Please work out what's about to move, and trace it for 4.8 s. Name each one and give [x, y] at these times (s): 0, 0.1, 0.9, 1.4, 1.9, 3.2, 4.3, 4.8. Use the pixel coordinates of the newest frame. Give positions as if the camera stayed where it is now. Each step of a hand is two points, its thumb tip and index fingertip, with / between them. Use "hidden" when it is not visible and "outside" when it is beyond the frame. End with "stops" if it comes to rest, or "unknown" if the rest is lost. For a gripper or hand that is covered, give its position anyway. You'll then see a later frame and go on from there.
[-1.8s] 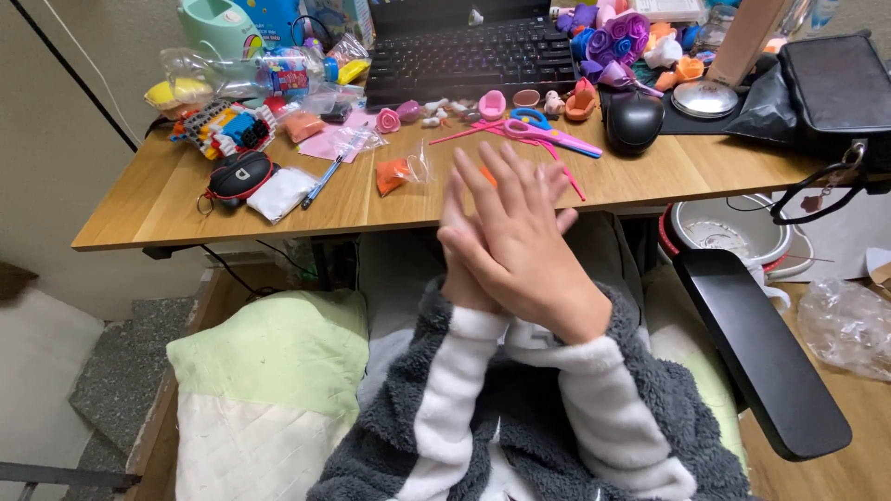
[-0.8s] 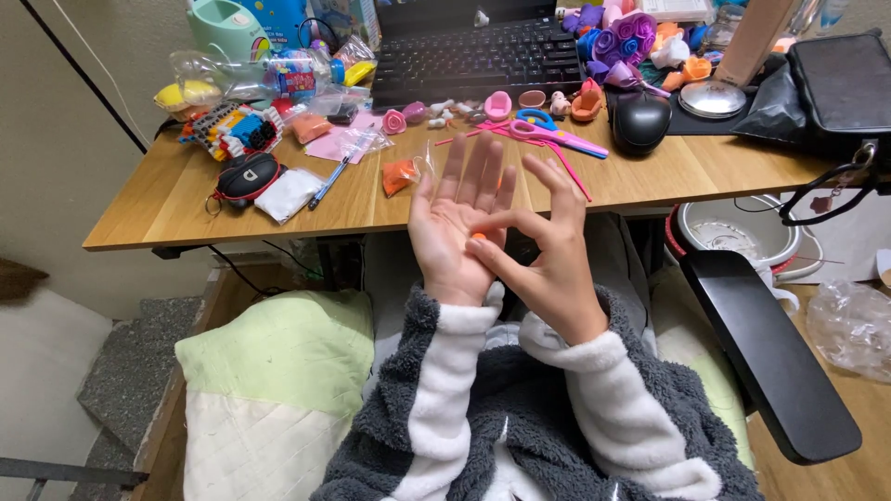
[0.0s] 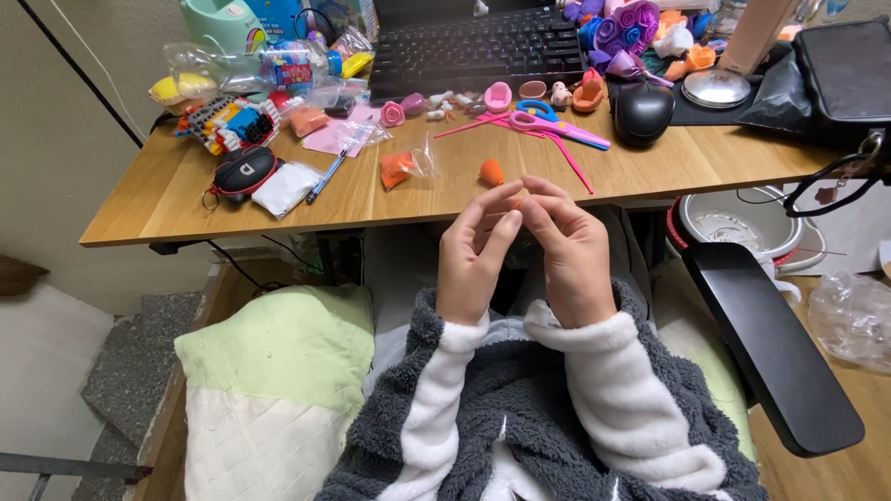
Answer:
left hand: [519, 213]/[519, 179] [524, 217]/[519, 181] [518, 217]/[508, 195] [526, 227]/[511, 191] [516, 223]/[502, 188] [523, 228]/[509, 187] [511, 225]/[504, 185] [514, 226]/[502, 184]

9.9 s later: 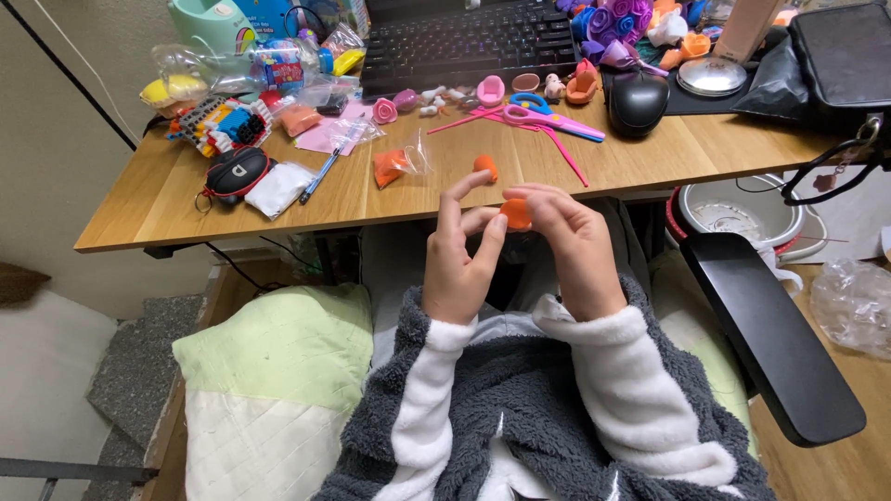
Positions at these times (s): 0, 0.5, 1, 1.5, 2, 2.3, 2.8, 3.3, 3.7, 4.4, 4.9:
small orange clay petal: [515, 214] [517, 209] [512, 213] [516, 209] [516, 222] [513, 221] [553, 186] [503, 182] [527, 188] [540, 195] [548, 189]
orange clay rose: [486, 167] [486, 167] [486, 167] [486, 167] [486, 167] [486, 167] [486, 167] [480, 166] [492, 157] [503, 165] [510, 174]
left hand: [500, 218]/[487, 172] [509, 224]/[495, 173] [510, 225]/[498, 173] [508, 226]/[495, 171] [516, 238]/[501, 172] [502, 227]/[495, 171] [498, 171]/[464, 159] [482, 172]/[460, 161] [486, 170]/[458, 158] [496, 185]/[470, 169] [503, 192]/[485, 188]
right hand: [529, 199]/[509, 194] [518, 210]/[509, 206] [517, 209]/[506, 193] [520, 208]/[510, 204] [519, 213]/[517, 208] [518, 214]/[509, 201] [544, 186]/[549, 178] [506, 179]/[500, 184] [531, 186]/[518, 186] [543, 190]/[534, 187] [553, 184]/[540, 187]

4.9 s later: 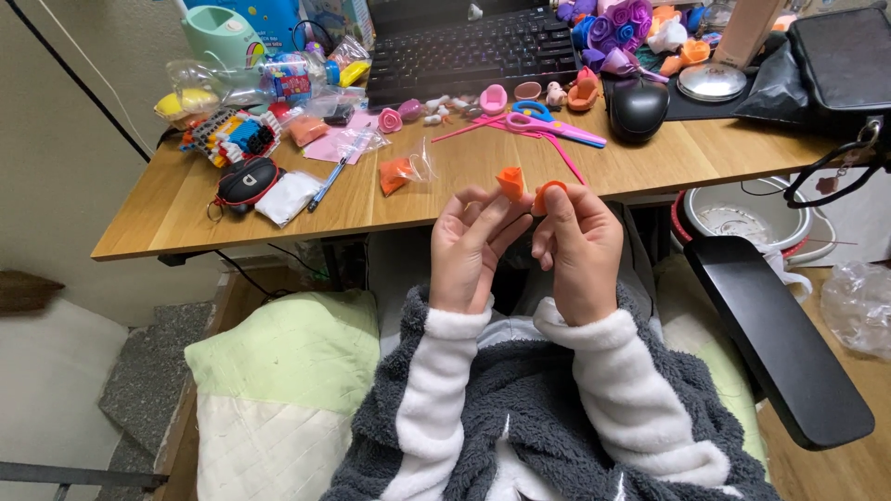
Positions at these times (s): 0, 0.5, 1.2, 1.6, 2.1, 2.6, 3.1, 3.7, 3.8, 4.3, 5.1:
orange clay rose: [511, 184] [514, 183] [514, 183] [514, 183] [520, 185] [526, 188] [527, 188] [529, 190] [531, 190] [541, 192] [541, 199]
left hand: [506, 200]/[488, 196] [504, 199]/[492, 198] [505, 200]/[491, 198] [505, 200]/[490, 197] [513, 201]/[496, 197] [522, 206]/[505, 201] [522, 207]/[504, 202] [526, 206]/[509, 203] [525, 206]/[510, 202] [523, 206]/[515, 205] [524, 207]/[529, 198]
right hand: [556, 191]/[542, 195] [542, 197]/[542, 188] [549, 193]/[541, 190] [550, 191]/[543, 189] [540, 196]/[541, 197] [542, 193]/[544, 196] [544, 195]/[549, 198] [538, 203]/[548, 203] [537, 202]/[548, 204] [534, 204]/[554, 211] [524, 220]/[533, 204]

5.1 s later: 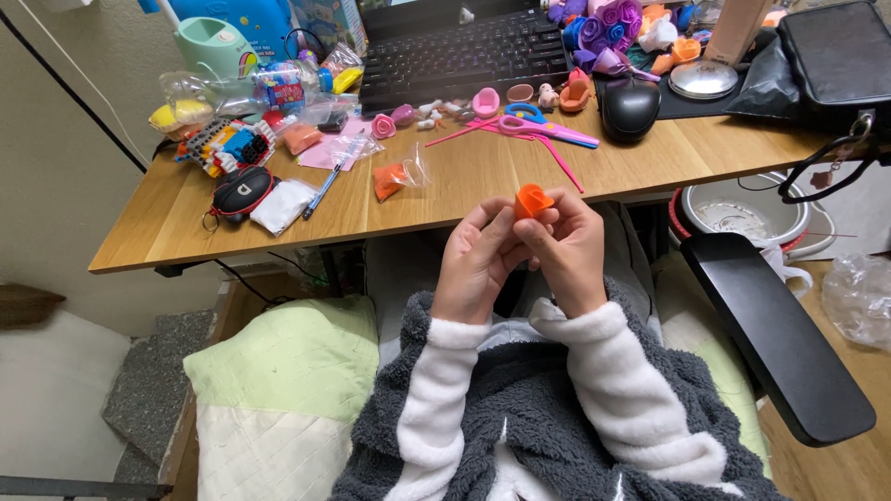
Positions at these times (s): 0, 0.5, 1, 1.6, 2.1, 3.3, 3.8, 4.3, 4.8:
orange clay rose: [530, 202] [524, 208] [509, 220] [507, 214] [502, 222] [506, 201] [504, 189] stops
left hand: [516, 209]/[521, 200] [503, 211]/[516, 196] [484, 220]/[499, 207] [484, 218]/[496, 205] [479, 212]/[493, 204] [488, 213]/[490, 195] [497, 210]/[493, 191] [499, 212]/[496, 189] [500, 213]/[505, 185]
right hand: [518, 221]/[527, 205] [502, 224]/[525, 198] [496, 231]/[514, 209] [500, 227]/[514, 208] [492, 234]/[507, 211] [507, 219]/[509, 202] [514, 212]/[514, 184] [518, 209]/[519, 185] [515, 209]/[528, 187]

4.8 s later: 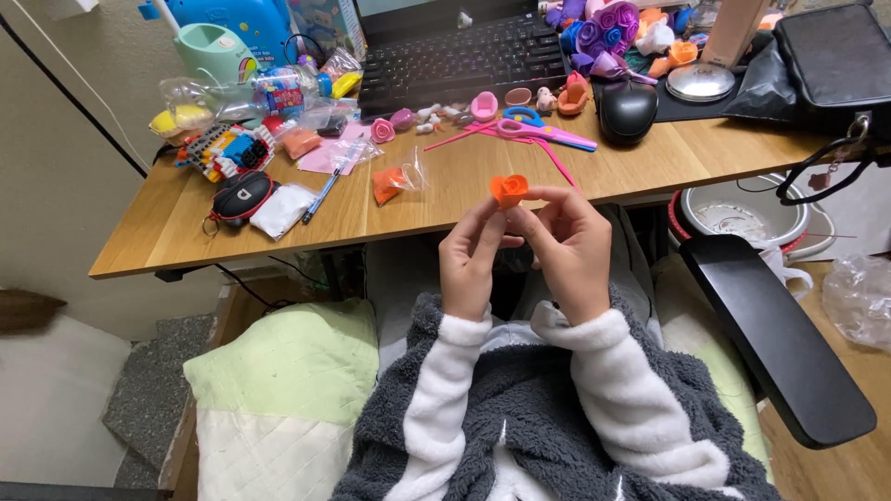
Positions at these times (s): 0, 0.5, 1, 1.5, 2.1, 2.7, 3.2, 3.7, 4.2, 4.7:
orange clay rose: [508, 191] [499, 171] [488, 178] stops
clear bag of orange clay: [394, 182] [394, 182] [394, 182] [394, 182] [408, 193] [469, 223] [479, 224] [479, 219] [480, 230] [485, 225]
left hand: [499, 215]/[504, 187] [485, 187]/[481, 167] [479, 188]/[476, 174] [470, 196]/[465, 176] [413, 204]/[395, 168] [476, 234]/[472, 193] [488, 237]/[491, 207] [478, 225]/[461, 187] [484, 237]/[470, 203] [490, 227]/[475, 199]
right hand: [513, 210]/[526, 189] [528, 203]/[537, 200] [533, 200]/[539, 196] [540, 199]/[541, 195] [531, 201]/[528, 198] [505, 230]/[506, 213] [500, 236]/[488, 228] [518, 232]/[498, 219] [488, 240]/[491, 234] [499, 232]/[506, 230]

